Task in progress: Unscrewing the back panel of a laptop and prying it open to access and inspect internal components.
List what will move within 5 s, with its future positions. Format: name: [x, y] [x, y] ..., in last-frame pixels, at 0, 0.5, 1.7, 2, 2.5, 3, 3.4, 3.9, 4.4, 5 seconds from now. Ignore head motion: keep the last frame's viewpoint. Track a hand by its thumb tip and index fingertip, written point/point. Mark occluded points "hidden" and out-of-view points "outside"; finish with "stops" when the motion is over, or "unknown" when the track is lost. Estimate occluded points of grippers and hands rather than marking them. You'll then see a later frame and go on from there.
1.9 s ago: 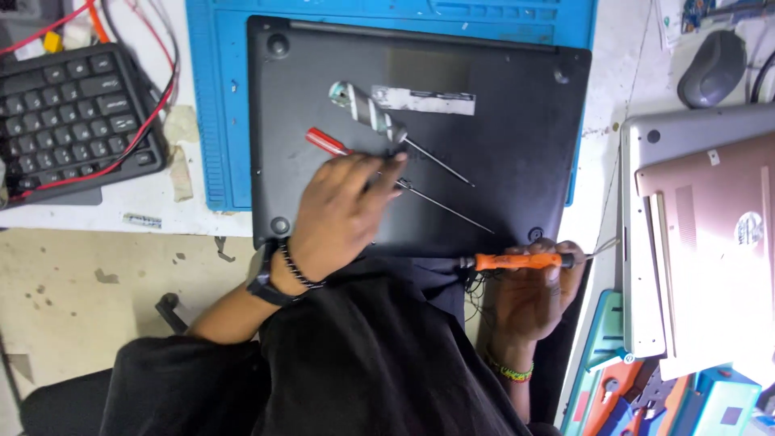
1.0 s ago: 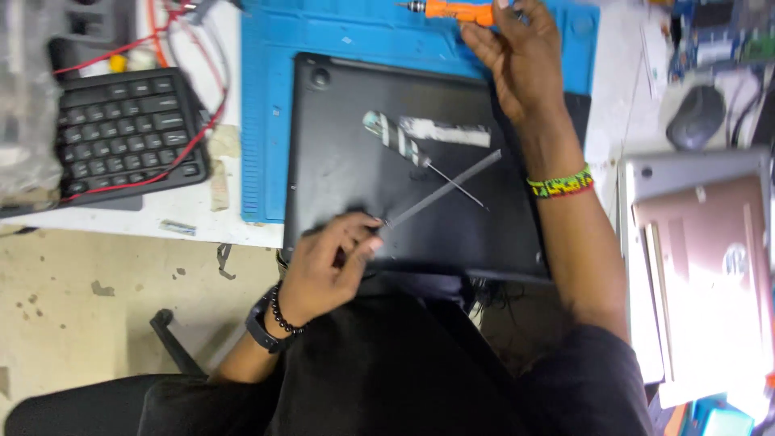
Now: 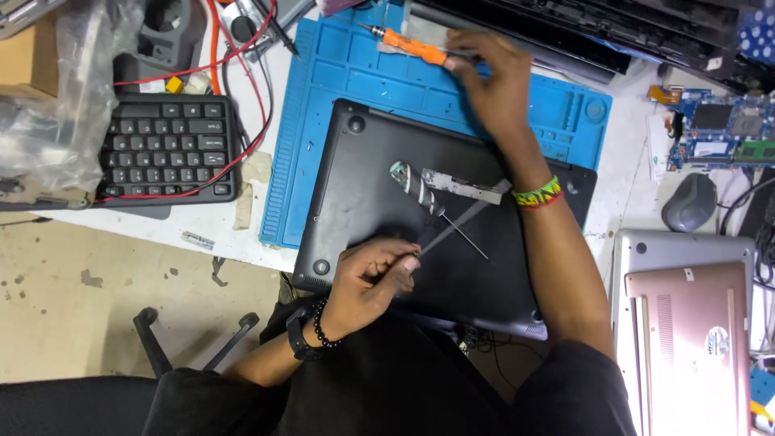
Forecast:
long red-handled screwdriver: [424, 249] [459, 220] [568, 298] [521, 305] [507, 332] [498, 342] [493, 350] [503, 311] [469, 275] [429, 232]
left hand: [414, 267]/[417, 254] [450, 249]/[450, 229] [487, 110]/[486, 105] [452, 182]/[459, 178] [424, 203]/[438, 199] [428, 215]/[443, 207] [431, 217]/[448, 211] [433, 237]/[448, 228] [388, 262]/[400, 256] [377, 315]/[390, 307]
right hand: [447, 60]/[451, 49] [458, 252]/[442, 233] [565, 296]/[556, 275] [534, 325]/[510, 296] [508, 363]/[503, 329] [498, 365]/[493, 332] [494, 367]/[485, 330] [531, 334]/[502, 312] [495, 301]/[502, 253] [434, 241]/[449, 234]

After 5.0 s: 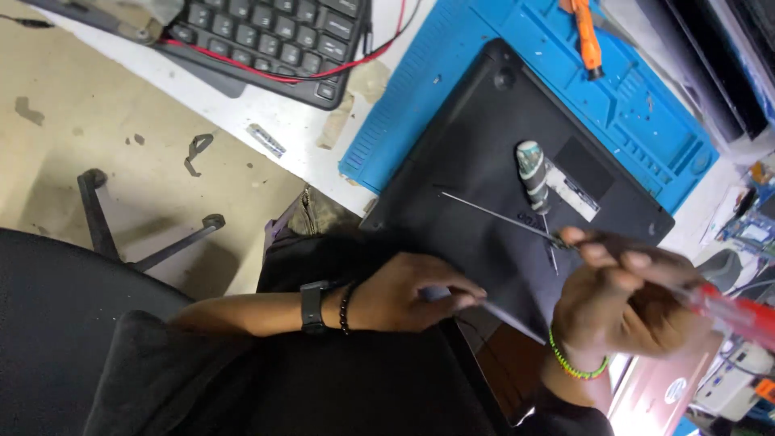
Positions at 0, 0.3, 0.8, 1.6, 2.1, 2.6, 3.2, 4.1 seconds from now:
long red-handled screwdriver: [612, 256] [573, 210] [551, 184] [520, 203] [498, 250] [515, 232] [527, 242] [528, 212]
left hand: [471, 304]/[485, 298] [451, 289]/[467, 283] [443, 284]/[463, 280] [500, 260]/[505, 203] [489, 263]/[528, 242] [528, 249]/[520, 246] [524, 271]/[507, 235] [512, 218]/[512, 194]
right hand: [630, 273]/[635, 266] [569, 205]/[583, 208] [542, 170]/[547, 187] [502, 193]/[524, 181] [545, 257]/[541, 228] [567, 237]/[554, 194] [616, 196]/[612, 242] [501, 224]/[609, 214]

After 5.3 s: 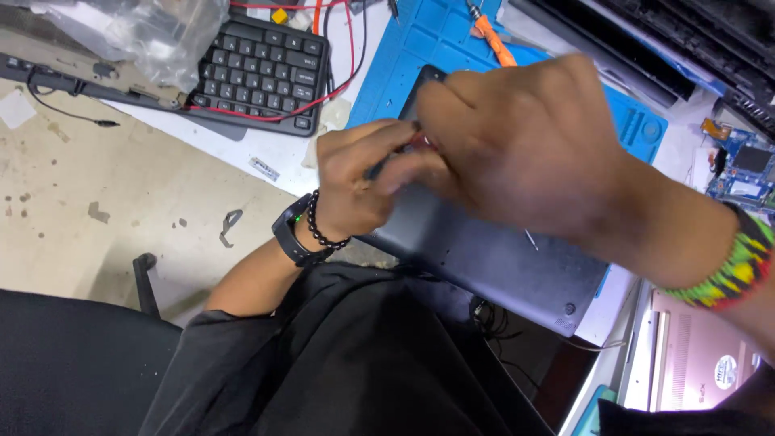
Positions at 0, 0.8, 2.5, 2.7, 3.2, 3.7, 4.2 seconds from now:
long red-handled screwdriver: [419, 142] hidden [649, 170] [698, 162] [675, 147] [674, 151] [693, 154]
left hand: [395, 158]/[413, 159] [414, 129]/[465, 104] [419, 151]/[430, 151] [480, 121]/[487, 114] [608, 128]/[612, 122] [618, 52]/[612, 61] [553, 98]/[537, 101]
right hand: [392, 148]/[452, 124] [432, 156]/[446, 149] [757, 199]/outside outside outside/[774, 180] outside outside

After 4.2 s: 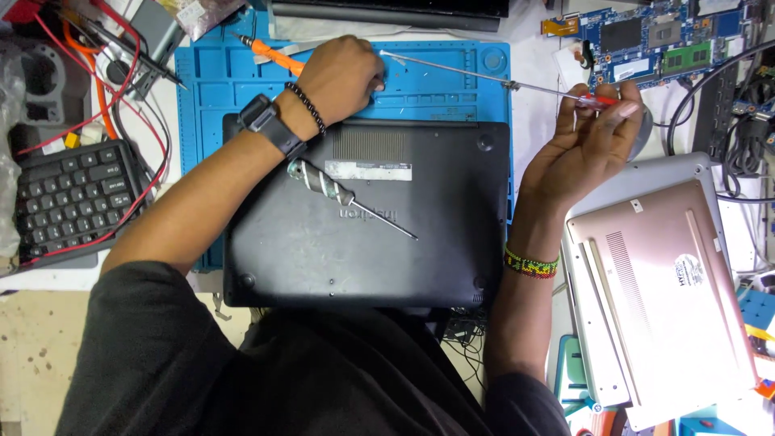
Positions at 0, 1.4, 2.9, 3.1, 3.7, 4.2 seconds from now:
long red-handled screwdriver: [509, 82] [490, 89] [508, 192] [505, 194] [426, 218] [394, 149]
left hand: [377, 78]/[364, 88] [350, 116]/[345, 90] [260, 238]/[245, 224] [258, 238]/[240, 226] [239, 238]/[228, 237] [189, 247]/[160, 231]
right hand: [631, 110]/[627, 84] [623, 113]/[621, 86] [646, 226]/[700, 201] [641, 227]/[692, 204] [621, 219]/[602, 193] [448, 126]/[535, 72]

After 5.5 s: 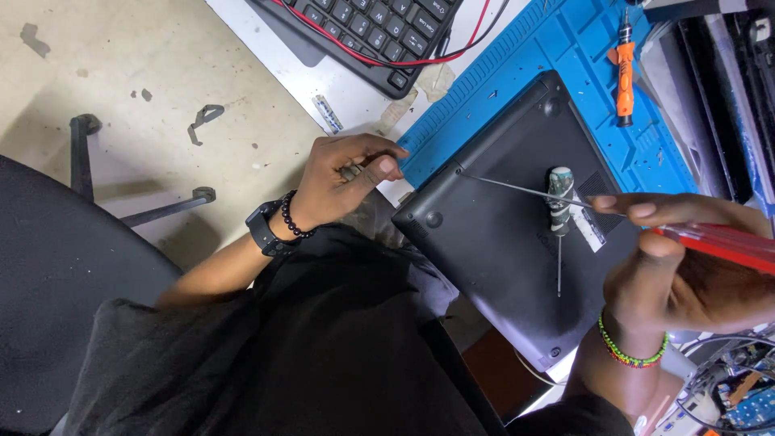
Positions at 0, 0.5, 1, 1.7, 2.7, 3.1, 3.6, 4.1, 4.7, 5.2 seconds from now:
long red-handled screwdriver: [618, 213] [578, 213] [591, 224] [596, 215] [609, 235] [622, 245] [636, 244] [613, 250] [584, 226] [593, 207]
left hand: [393, 162]/[405, 157] [418, 177]/[420, 164] [596, 281]/[636, 211] [591, 225]/[633, 211] [597, 290]/[651, 227] [603, 297]/[666, 218] [584, 272]/[639, 202] [577, 278]/[612, 226] [600, 261]/[628, 219] [606, 243]/[633, 195]
right hand: [660, 216]/[742, 231] [610, 244]/[658, 213] [608, 218]/[689, 270] [588, 249]/[680, 238] [631, 257]/[725, 294] [595, 283]/[661, 242] [621, 270]/[686, 250] [612, 303]/[664, 254] [600, 212]/[698, 253] [616, 207]/[682, 196]

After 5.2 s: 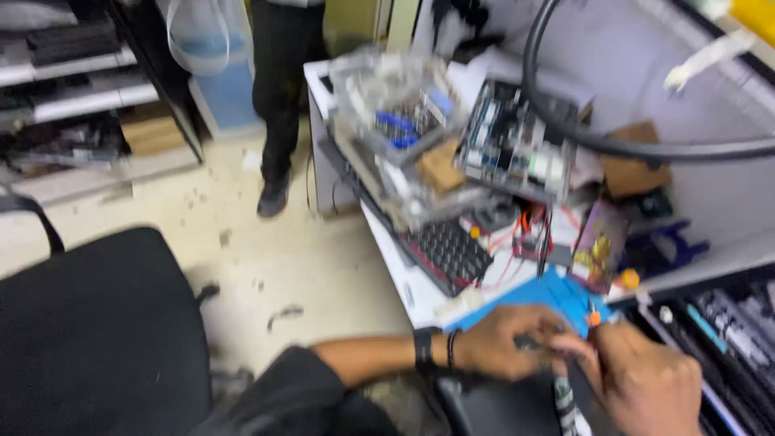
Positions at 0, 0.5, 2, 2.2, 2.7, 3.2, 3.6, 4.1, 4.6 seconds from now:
long red-handled screwdriver: [555, 348] [554, 344] outside outside outside outside outside outside outside
clear plastic box of small parts with blue pliers: [403, 115] [403, 115] [403, 115] [403, 115] [403, 115] [403, 115] [392, 129] [389, 117] [394, 156]
left hand: [564, 368]/[572, 340] [553, 358]/[565, 332] [548, 345]/[541, 342] [595, 382]/[596, 382] [634, 434]/outside [543, 303]/[560, 264] [372, 125]/[342, 110] [361, 109]/[347, 124] [341, 137]/[333, 150]
right hand: [565, 346]/[605, 354] [568, 327]/[589, 332] outside outside outside outside outside outside outside

